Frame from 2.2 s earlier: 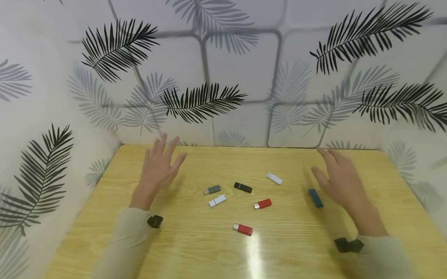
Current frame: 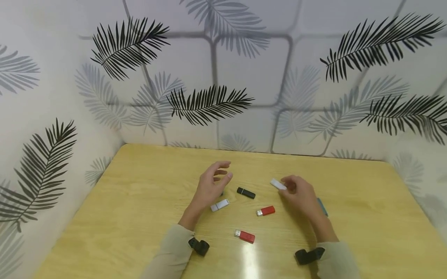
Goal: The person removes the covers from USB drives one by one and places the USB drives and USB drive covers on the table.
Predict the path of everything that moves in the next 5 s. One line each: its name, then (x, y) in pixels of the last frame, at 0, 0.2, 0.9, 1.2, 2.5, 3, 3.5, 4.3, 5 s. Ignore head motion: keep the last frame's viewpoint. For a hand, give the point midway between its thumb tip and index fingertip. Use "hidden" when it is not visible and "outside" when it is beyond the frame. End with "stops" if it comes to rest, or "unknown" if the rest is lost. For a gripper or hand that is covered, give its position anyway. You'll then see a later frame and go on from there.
white USB drive: (280, 185) (280, 186) (273, 187) (269, 189) (258, 192) (258, 191) (258, 188) (258, 188) (272, 182)
white USB cover: (273, 181) (273, 181) (266, 183) (261, 185) (249, 190) (248, 189) (248, 187) (248, 186) (233, 178)
left hand: (232, 165) (233, 169) (239, 175) (243, 177) (250, 188) (250, 187) (250, 185) (248, 184) (237, 177)
right hand: (278, 181) (277, 183) (271, 185) (267, 187) (257, 191) (256, 188) (255, 187) (256, 187) (269, 182)

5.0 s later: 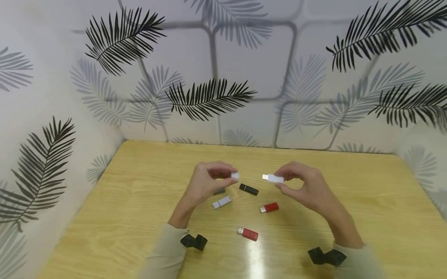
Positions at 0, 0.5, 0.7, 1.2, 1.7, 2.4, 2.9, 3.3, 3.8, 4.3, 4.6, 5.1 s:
white USB drive: (275, 179) (281, 176) (280, 176) (278, 177) (274, 171) (267, 161) (265, 159) (260, 159) stops
white USB cover: (235, 176) (231, 171) (230, 171) (230, 174) (235, 168) (238, 157) (241, 159) stops
left hand: (239, 174) (233, 170) (232, 169) (232, 170) (237, 165) (240, 156) (242, 157) (245, 155) (245, 155) (245, 156) (243, 156) (240, 156)
right hand: (272, 179) (278, 176) (278, 176) (275, 176) (271, 169) (267, 160) (264, 158) (260, 157) (260, 157) (260, 157) (262, 156) (266, 156)

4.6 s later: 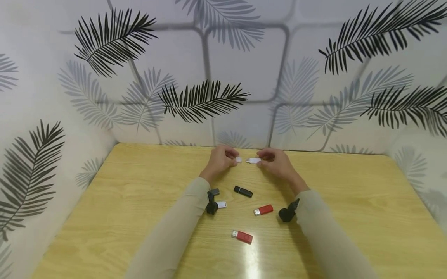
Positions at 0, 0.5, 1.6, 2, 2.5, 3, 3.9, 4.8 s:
gray USB drive: (215, 191) (215, 191) (215, 191) (215, 191) (215, 191) (213, 194) (230, 199) (241, 197)
clear USB cover: hidden hidden hidden hidden hidden (205, 196) (221, 200) (231, 197)
left hand: (238, 157) (234, 158) (223, 172) (216, 179) (212, 187) (212, 190) (227, 195) (235, 193)
right hand: (257, 157) (260, 157) (258, 172) (253, 175) (248, 179) (237, 187) (234, 194) (243, 193)

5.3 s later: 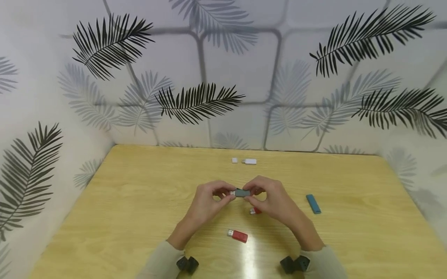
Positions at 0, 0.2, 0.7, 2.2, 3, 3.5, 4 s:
gray USB drive: (242, 193) (245, 190) (248, 186) (261, 181) (261, 180) (259, 176) (257, 172)
clear USB cover: (233, 193) (236, 189) (239, 186) (221, 178) (219, 178) (223, 177) (227, 172)
left hand: (236, 189) (238, 186) (243, 183) (223, 174) (222, 175) (226, 173) (229, 169)
right hand: (243, 191) (246, 188) (251, 185) (262, 180) (262, 178) (260, 174) (258, 170)

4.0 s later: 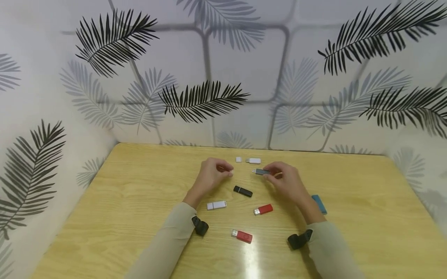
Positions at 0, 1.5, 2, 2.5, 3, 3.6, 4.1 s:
left hand: (233, 169) (240, 165) (240, 165) (237, 165) (237, 170) (237, 182) (239, 188)
right hand: (262, 170) (256, 166) (257, 166) (259, 166) (260, 169) (261, 174) (256, 180)

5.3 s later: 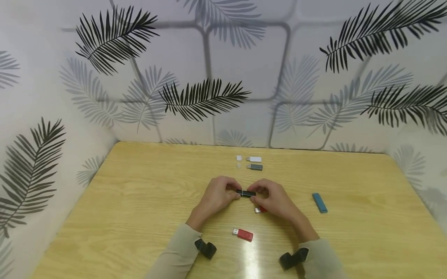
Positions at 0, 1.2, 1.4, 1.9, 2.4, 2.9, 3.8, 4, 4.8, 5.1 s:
black USB drive: (249, 194) (250, 196) (250, 196) (251, 196) (250, 195) (251, 197) (258, 195) (257, 194) (259, 186) (258, 181)
black USB cover: (240, 193) (241, 195) (241, 194) (240, 195) (240, 195) (240, 197) (238, 195) (238, 194) (238, 184) (236, 181)
left hand: (240, 189) (242, 191) (242, 191) (242, 192) (242, 193) (243, 194) (240, 192) (240, 191) (240, 181) (237, 179)
right hand: (249, 190) (250, 192) (249, 192) (248, 192) (248, 193) (249, 194) (256, 192) (255, 191) (257, 183) (256, 179)

